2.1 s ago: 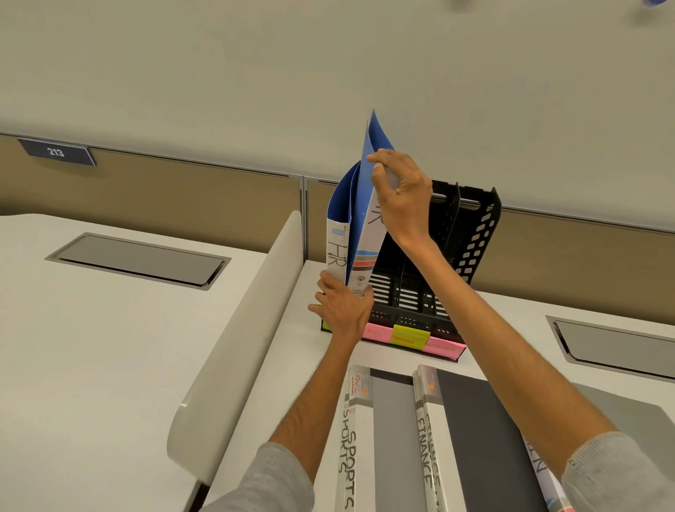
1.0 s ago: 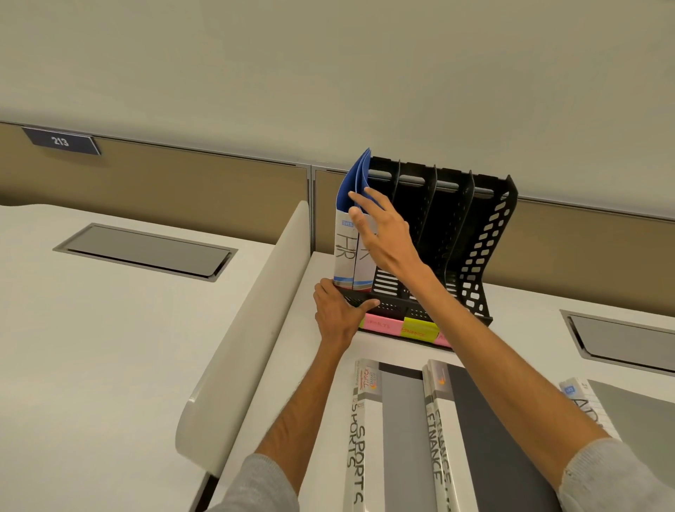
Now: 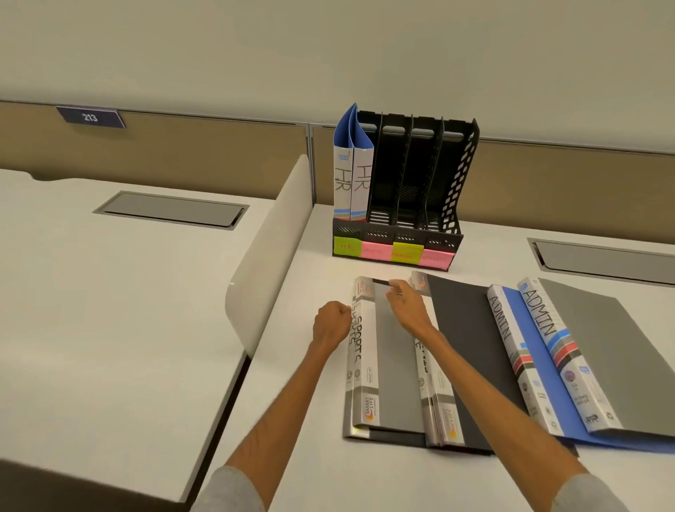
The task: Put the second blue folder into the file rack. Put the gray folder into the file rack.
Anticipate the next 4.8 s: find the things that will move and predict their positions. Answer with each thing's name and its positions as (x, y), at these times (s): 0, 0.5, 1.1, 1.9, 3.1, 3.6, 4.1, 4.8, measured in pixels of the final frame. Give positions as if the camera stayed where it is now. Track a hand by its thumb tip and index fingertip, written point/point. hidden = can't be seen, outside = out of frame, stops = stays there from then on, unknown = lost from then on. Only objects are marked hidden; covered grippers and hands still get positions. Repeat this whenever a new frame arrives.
gray SPORTS folder: (387, 357) (386, 351) (391, 324) (402, 191) (393, 147) (387, 133) (385, 135) (387, 128)
left hand: (344, 312)/(342, 323) (385, 355)/(359, 341) (400, 310)/(376, 285) (422, 195)/(398, 159) (381, 224)/(374, 213) (374, 210)/(367, 213) (372, 215)/(365, 215) (364, 246)/(361, 241)
right hand: (389, 291)/(389, 283) (420, 341)/(415, 326) (410, 288)/(406, 285) (401, 92)/(405, 66) (395, 93)/(393, 76) (381, 96)/(383, 80) (380, 113)/(383, 99) (385, 157)/(387, 138)

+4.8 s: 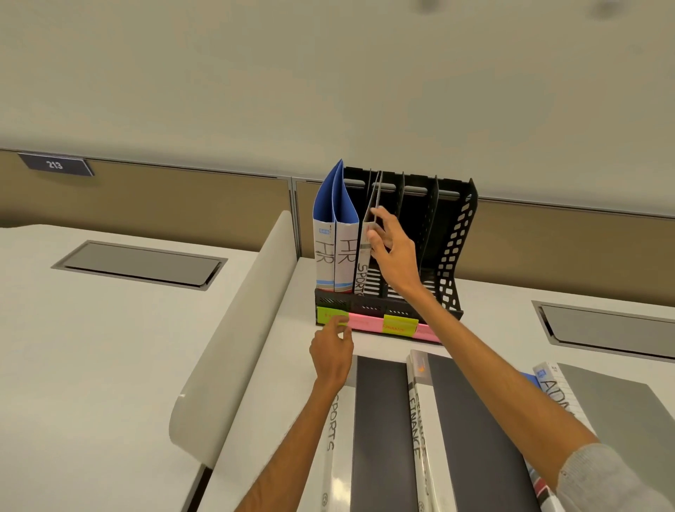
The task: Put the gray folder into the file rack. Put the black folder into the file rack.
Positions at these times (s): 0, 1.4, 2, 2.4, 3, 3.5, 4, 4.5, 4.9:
black SPORTS folder: (373, 439) (371, 443) (375, 369) (427, 298) (404, 210) (385, 222) (383, 215) (377, 220) (372, 237)
left hand: (349, 325)/(346, 317) (368, 449)/(335, 417) (387, 401)/(363, 352) (460, 356)/(437, 297) (424, 243)/(404, 198) (393, 281)/(378, 249) (370, 297)/(367, 273) (371, 291)/(360, 303) (373, 301)/(360, 308)
right hand: (372, 232)/(374, 210) (376, 418)/(373, 399) (399, 294)/(412, 267) (459, 203)/(471, 175) (451, 69)/(455, 59) (399, 123)/(399, 120) (393, 134)/(398, 122) (378, 168)/(381, 157) (371, 212)/(368, 198)

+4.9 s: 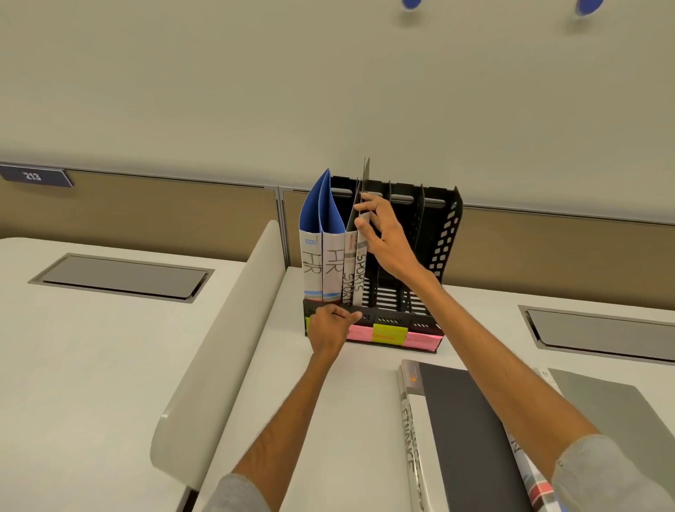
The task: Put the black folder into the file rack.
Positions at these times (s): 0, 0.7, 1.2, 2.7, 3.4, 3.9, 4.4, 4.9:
black FINANCE folder: (460, 443) (460, 443) (464, 483) (465, 473) (476, 411) (467, 359) (441, 283) (445, 255)
left hand: (362, 310)/(350, 317) (377, 394)/(370, 387) (446, 461)/(408, 447) (457, 463)/(426, 433) (499, 425)/(467, 377) (502, 398)/(470, 354) (464, 321)/(435, 285) (456, 295)/(431, 266)
right hand: (358, 221)/(355, 208) (430, 363)/(431, 337) (467, 443)/(463, 419) (461, 434)/(460, 422) (487, 306)/(495, 286) (497, 244)/(515, 188) (481, 189)/(487, 142) (493, 164)/(499, 120)

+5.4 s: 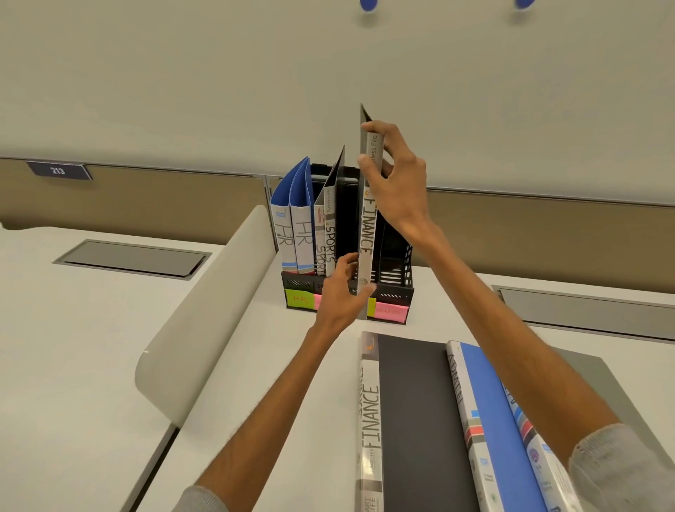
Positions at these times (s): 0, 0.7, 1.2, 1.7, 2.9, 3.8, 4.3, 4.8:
black FINANCE folder: (368, 216) (365, 203) (364, 196) (356, 216) stops
black FINANCE folder: (413, 428) (413, 428) (413, 428) (413, 428) (410, 417) (407, 359) (404, 253) (395, 244)
left hand: (377, 284)/(362, 255) (357, 281)/(344, 269) (352, 267)/(345, 277) (357, 285)/(344, 273) (368, 410)/(359, 410) (409, 363)/(384, 332) (425, 294)/(400, 255) (409, 280)/(387, 252)
right hand: (363, 154)/(368, 127) (364, 140)/(372, 113) (368, 145)/(374, 128) (351, 201)/(359, 177) (414, 407)/(409, 392) (425, 343)/(424, 332) (439, 187)/(452, 176) (409, 133)/(407, 122)

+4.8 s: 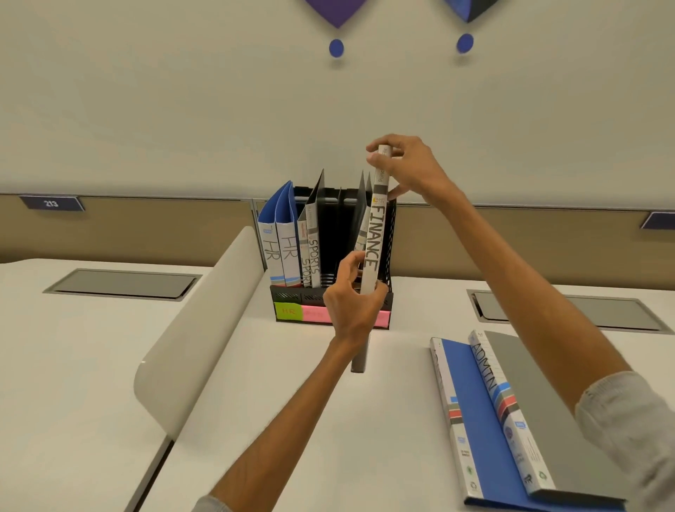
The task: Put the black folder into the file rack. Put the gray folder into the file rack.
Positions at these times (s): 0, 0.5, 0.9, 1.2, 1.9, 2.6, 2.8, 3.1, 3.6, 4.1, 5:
black FINANCE folder: (372, 253) (365, 247) (361, 220) (354, 226) (348, 218) (348, 215) (350, 227) (345, 235) stops
left hand: (381, 278)/(361, 255) (378, 272)/(354, 249) (385, 256)/(354, 231) (364, 279)/(349, 255) (345, 275)/(334, 260) (351, 264)/(340, 271) (351, 277)/(340, 280) (346, 277)/(335, 280) (356, 312)/(349, 311) (385, 353)/(384, 352) (541, 414)/(505, 408)
right hand: (371, 155)/(370, 146) (373, 149)/(360, 142) (371, 117)/(359, 104) (356, 169)/(349, 156) (348, 173)/(338, 154) (350, 172)/(338, 155) (352, 190)/(344, 176) (341, 214)/(338, 190) (368, 281)/(368, 263) (426, 345)/(420, 334) (588, 420)/(601, 413)

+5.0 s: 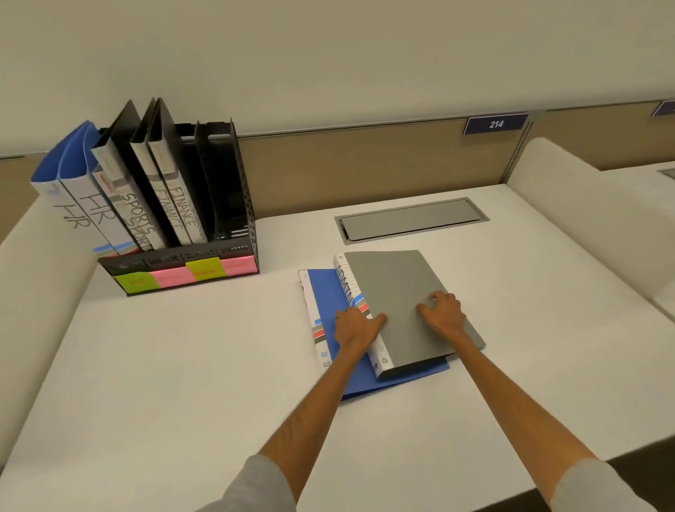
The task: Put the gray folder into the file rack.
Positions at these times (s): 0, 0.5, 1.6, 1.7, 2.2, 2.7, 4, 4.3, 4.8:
gray ADMIN folder: (403, 308) (403, 310) (290, 224) (279, 214) (230, 191) (203, 166) (221, 180) (221, 175) (227, 175)
left hand: (386, 313)/(362, 316) (396, 311)/(368, 314) (293, 231)/(277, 227) (284, 225)/(265, 216) (231, 208)/(205, 192) (202, 183)/(166, 163) (215, 223)/(208, 217) (216, 224)/(209, 228) (222, 225)/(212, 228)
right hand: (421, 306)/(432, 298) (439, 307)/(459, 306) (324, 225)/(335, 223) (299, 197)/(310, 193) (121, 22)/(129, 37) (124, 21)/(106, 11) (148, 87)/(153, 93) (154, 92)/(158, 96) (163, 91)/(168, 98)

